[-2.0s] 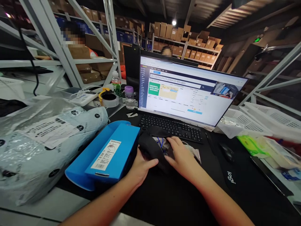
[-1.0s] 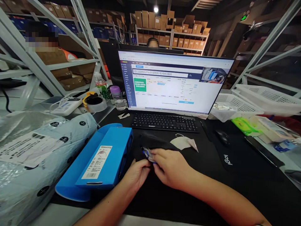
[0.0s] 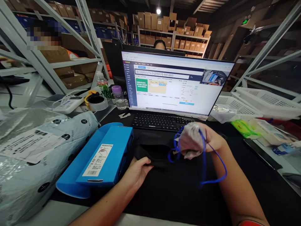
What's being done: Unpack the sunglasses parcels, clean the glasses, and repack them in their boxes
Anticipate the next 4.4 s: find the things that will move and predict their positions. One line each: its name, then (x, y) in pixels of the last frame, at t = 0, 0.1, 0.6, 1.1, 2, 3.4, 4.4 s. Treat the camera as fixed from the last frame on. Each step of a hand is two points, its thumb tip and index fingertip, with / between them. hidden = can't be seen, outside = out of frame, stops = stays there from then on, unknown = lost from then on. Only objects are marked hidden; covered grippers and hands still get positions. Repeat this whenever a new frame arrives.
black soft glasses case: (154, 153) (157, 152) (164, 154) stops
grey pouch with blue drawstring: (191, 141) (198, 129) (177, 146) (162, 168) (170, 165) (154, 168) (164, 143)
left hand: (151, 162)/(148, 146) (150, 161)/(148, 145) (151, 160)/(133, 138) (143, 165)/(151, 159) (157, 153)/(153, 158) (153, 171)/(148, 161) (135, 136)/(145, 134)
right hand: (200, 151)/(188, 132) (204, 131)/(197, 113) (187, 158)/(175, 130) (178, 179)/(162, 154) (178, 155)/(184, 155) (176, 179)/(168, 178) (184, 144)/(182, 150)

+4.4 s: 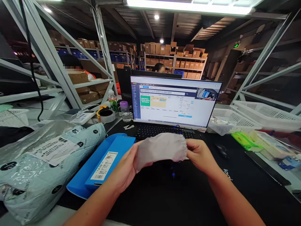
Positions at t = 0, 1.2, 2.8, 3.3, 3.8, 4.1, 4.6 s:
grey pouch with blue drawstring: (161, 149) hidden (153, 141) stops
sunglasses with red mirrored lenses: hidden (171, 143) (171, 159) (168, 143) (163, 136) (163, 136) (159, 132)
light grey cleaning cloth: hidden hidden hidden hidden hidden (239, 124) (162, 149)
left hand: (138, 142)/(146, 142) (160, 154)/(153, 136) (163, 166)/(162, 169) (167, 156)/(163, 151) (163, 145)/(160, 144) (159, 142)/(158, 143) (149, 145)/(154, 142)
right hand: (179, 150)/(177, 156) (189, 147)/(186, 142) (186, 162)/(178, 155) (251, 127)/(249, 128) (228, 121)/(228, 121) (241, 114)/(240, 116) (172, 152)/(159, 150)

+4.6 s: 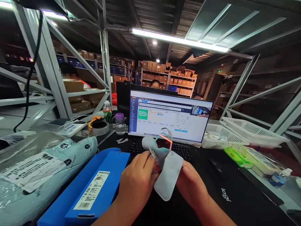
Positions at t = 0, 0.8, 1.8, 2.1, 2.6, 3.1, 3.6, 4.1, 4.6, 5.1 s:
sunglasses with red mirrored lenses: (161, 149) (172, 161) (172, 162) (176, 160) (173, 163) (168, 168) (170, 197) (169, 199) stops
light grey cleaning cloth: (166, 168) (180, 161) (179, 160) (183, 167) (180, 161) (196, 160) (179, 181) (177, 185) (176, 185) (172, 184)
left hand: (150, 163)/(155, 159) (165, 169)/(168, 167) (168, 171)/(168, 168) (170, 174)/(170, 171) (166, 169)/(168, 167) (153, 170)/(159, 176) (160, 187)/(161, 193) (164, 189)/(163, 194) (166, 186)/(163, 193) (166, 186)/(162, 193)
right hand: (177, 172)/(162, 169) (177, 156)/(182, 156) (177, 160)/(179, 156) (178, 162)/(180, 158) (177, 155)/(177, 152) (199, 176)/(198, 170) (172, 190)/(178, 185) (173, 190)/(177, 186) (169, 193)/(175, 188) (169, 192)/(177, 190)

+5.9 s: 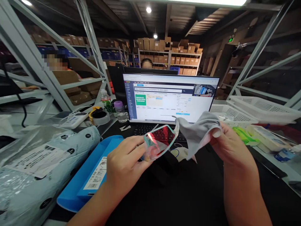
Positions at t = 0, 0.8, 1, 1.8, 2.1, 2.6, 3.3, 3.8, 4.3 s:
sunglasses with red mirrored lenses: (158, 143) (171, 149) (172, 151) (175, 151) (168, 140) (170, 146) (172, 140) (163, 148) (169, 163)
light grey cleaning cloth: (198, 132) (178, 151) (180, 146) (183, 145) (172, 150) (173, 157) (178, 149) (214, 142) (187, 155)
left hand: (150, 148)/(147, 154) (175, 168)/(170, 161) (172, 162)/(169, 158) (174, 161)/(171, 154) (169, 160)/(165, 156) (164, 161)/(163, 159) (167, 158)/(165, 159) (152, 152)/(159, 153) (154, 161)/(161, 166)
right hand: (214, 127)/(209, 132) (172, 143)/(177, 141) (173, 141)/(179, 141) (180, 134)/(182, 137) (165, 150)/(170, 146) (158, 166)/(165, 161) (171, 153)/(174, 150) (210, 140)/(209, 141) (190, 168)/(191, 161)

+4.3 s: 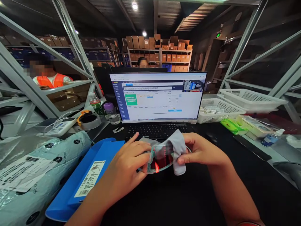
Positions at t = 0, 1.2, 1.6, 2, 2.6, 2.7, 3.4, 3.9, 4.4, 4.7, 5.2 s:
sunglasses with red mirrored lenses: (159, 160) (154, 170) (155, 161) (154, 128) (134, 143) (134, 142) (157, 141) (154, 141) (155, 152) (156, 145) (155, 146)
light grey cleaning cloth: (175, 151) (162, 164) (168, 155) (167, 134) (155, 147) (161, 145) (162, 153) (162, 153) (164, 154) (157, 158) (155, 156)
left hand: (144, 160)/(152, 165) (156, 167)/(156, 167) (147, 164)/(154, 160) (131, 138)/(133, 128) (137, 149)/(137, 130) (136, 150)/(135, 129) (154, 158)/(154, 136) (155, 159)/(152, 137) (153, 160)/(152, 134) (152, 158)/(150, 135) (151, 156)/(151, 133)
right hand: (178, 163)/(179, 156) (159, 169)/(176, 158) (170, 165)/(186, 153) (164, 141)/(182, 144) (160, 139)/(163, 144) (168, 134)/(166, 135) (160, 136)/(173, 146) (161, 134)/(175, 143) (159, 138)/(174, 146) (158, 149)/(171, 163) (157, 149)/(171, 163)

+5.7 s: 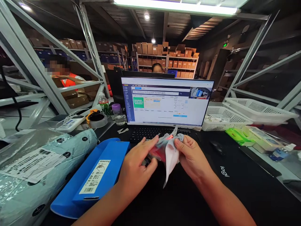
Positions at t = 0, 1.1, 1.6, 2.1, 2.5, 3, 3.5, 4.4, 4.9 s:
sunglasses with red mirrored lenses: (161, 148) (154, 167) (152, 164) (151, 161) (153, 161) (156, 164) (156, 157) (154, 153) (148, 141)
light grey cleaning cloth: (170, 154) (178, 157) (159, 169) (159, 166) (160, 167) (173, 159) (159, 154) (200, 131) (159, 165)
left hand: (151, 155)/(160, 139) (143, 160)/(155, 152) (152, 161)/(157, 163) (153, 159)/(155, 162) (154, 160)/(155, 166) (149, 159)/(159, 154) (151, 158)/(159, 154) (136, 151)/(144, 142) (136, 147)/(139, 137)
right hand: (175, 139)/(188, 150) (182, 161)/(193, 164) (159, 164)/(173, 166) (157, 160)/(172, 161) (157, 160)/(172, 161) (172, 165)/(183, 155) (157, 160)/(170, 161) (207, 119)/(210, 111) (171, 157)/(174, 153)

